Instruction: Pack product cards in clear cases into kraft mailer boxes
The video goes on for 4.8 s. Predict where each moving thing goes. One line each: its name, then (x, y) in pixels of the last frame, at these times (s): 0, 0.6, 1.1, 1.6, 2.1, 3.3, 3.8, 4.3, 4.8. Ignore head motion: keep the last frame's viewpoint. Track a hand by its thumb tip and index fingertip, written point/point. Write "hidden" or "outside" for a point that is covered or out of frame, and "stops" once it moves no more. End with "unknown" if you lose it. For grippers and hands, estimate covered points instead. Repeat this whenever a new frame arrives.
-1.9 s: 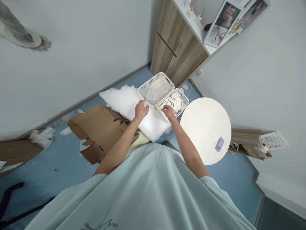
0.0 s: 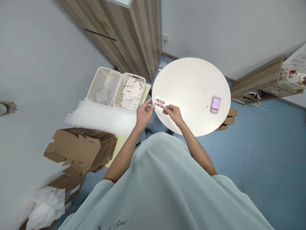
product card with pink press-on nails: (159, 103) (184, 113) (183, 118) (181, 120) (176, 119) (180, 118) (183, 119) (184, 114) (184, 115)
left hand: (154, 105)/(152, 98) (181, 115)/(177, 114) (180, 122)/(182, 120) (176, 124)/(180, 121) (176, 126)/(170, 118) (180, 126)/(177, 118) (180, 124)/(173, 116) (183, 121)/(178, 119) (180, 113)/(176, 115)
right hand: (162, 106)/(163, 109) (189, 116)/(186, 119) (188, 119)/(184, 122) (184, 122)/(181, 122) (180, 119)/(179, 121) (190, 116)/(187, 117) (190, 116)/(190, 120) (193, 113)/(190, 115) (186, 123)/(184, 124)

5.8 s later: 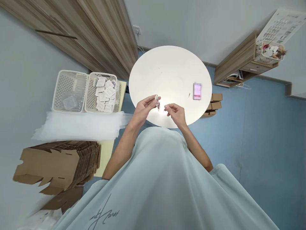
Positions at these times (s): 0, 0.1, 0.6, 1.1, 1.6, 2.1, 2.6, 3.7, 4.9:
clear plastic hinged case: (70, 103) (70, 103) (70, 103) (70, 103) (70, 103) (70, 103) (70, 103) (58, 101) (96, 96)
product card with pink press-on nails: (158, 103) (158, 103) (161, 101) (161, 101) (160, 99) (156, 101) (143, 106) hidden hidden
left hand: (158, 100)/(159, 96) (160, 101)/(158, 95) (157, 99)/(154, 99) (159, 99)/(164, 103) (164, 105)/(157, 96) (152, 104)/(150, 101) (143, 109)/(140, 108) (80, 103)/(73, 97) (109, 104)/(105, 91)
right hand: (163, 105)/(164, 108) (160, 108)/(163, 110) (165, 104)/(167, 109) (163, 104)/(165, 111) (161, 99)/(163, 104) (161, 95)/(163, 101) (149, 104)/(148, 105) (112, 96)/(114, 97) (106, 107)/(110, 92)

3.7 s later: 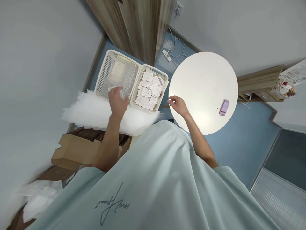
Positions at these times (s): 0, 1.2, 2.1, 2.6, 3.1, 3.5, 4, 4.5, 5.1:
clear plastic hinged case: (115, 91) (177, 108) (220, 133) (225, 138) (228, 136) (219, 129) (202, 123) (188, 124) (189, 127)
product card with pink press-on nails: hidden hidden (195, 116) (195, 116) (195, 116) (195, 116) (187, 113) (181, 110) (183, 111)
left hand: (131, 96)/(124, 87) (176, 114)/(170, 98) (207, 135)/(203, 121) (211, 139)/(206, 123) (214, 137)/(209, 121) (205, 128)/(196, 117) (187, 117)/(184, 117) (174, 117)/(170, 115) (174, 121)/(172, 119)
right hand: (168, 101)/(168, 100) (174, 117)/(175, 100) (203, 134)/(200, 119) (207, 139)/(204, 124) (208, 136)/(205, 121) (202, 131)/(203, 114) (191, 131)/(195, 110) (180, 113)/(183, 107) (183, 111)/(185, 111)

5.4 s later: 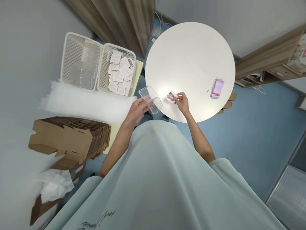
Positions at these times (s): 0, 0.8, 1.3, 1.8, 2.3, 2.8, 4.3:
clear plastic hinged case: (152, 100) (172, 102) (171, 102) (172, 105) (168, 108) (166, 110) (165, 100)
product card with pink press-on nails: (172, 97) (174, 109) (171, 110) (171, 113) (167, 115) (166, 110) (165, 100)
left hand: (151, 100)/(151, 97) (170, 102)/(169, 99) (168, 102)/(168, 98) (169, 104)/(169, 100) (165, 106)/(165, 103) (162, 102)/(163, 102) (161, 104)/(158, 99)
right hand: (173, 96)/(177, 96) (177, 107)/(177, 105) (174, 109)/(172, 105) (182, 94)/(179, 97) (177, 93)/(174, 96) (170, 118)/(175, 110) (167, 104)/(168, 109)

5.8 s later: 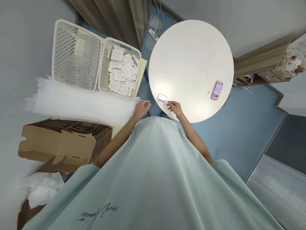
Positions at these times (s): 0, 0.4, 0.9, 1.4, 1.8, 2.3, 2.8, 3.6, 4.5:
white foam wrapping sheet: hidden hidden (75, 103) (74, 103) (73, 103) (65, 106) (129, 102) (200, 77) (184, 86)
left hand: (150, 104)/(151, 102) (132, 100)/(133, 98) (112, 107)/(109, 103) unknown
right hand: (168, 103)/(167, 103) (151, 99)/(151, 99) (133, 98)/(134, 97) (124, 101)/(128, 101) (126, 103)/(128, 103) (115, 106)/(123, 101) (144, 98)/(151, 101) (208, 97)/(203, 101) (189, 99)/(189, 102)

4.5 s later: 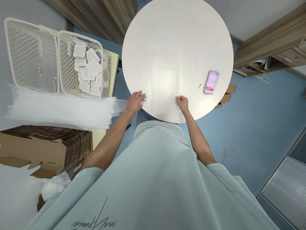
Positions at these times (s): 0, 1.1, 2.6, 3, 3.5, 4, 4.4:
clear plastic hinged case: (144, 98) (161, 105) (157, 107) (159, 107) (159, 107) hidden hidden
product card with pink press-on nails: (144, 98) (161, 105) (157, 107) (159, 107) (159, 107) hidden hidden
white foam wrapping sheet: (164, 80) (166, 87) (161, 82) (157, 82) (158, 83) (157, 82) (161, 84)
left hand: (143, 105)/(147, 97) (156, 110)/(161, 102) (154, 104)/(155, 104) (152, 107)/(153, 107) (154, 106)/(154, 107) (157, 108)/(161, 101) (164, 116)/(163, 105)
right hand: (175, 96)/(177, 100) (176, 111)/(177, 113) (157, 110)/(157, 112) (161, 108)/(162, 108) (163, 106)/(165, 107) (163, 106)/(164, 107) (162, 106)/(164, 109)

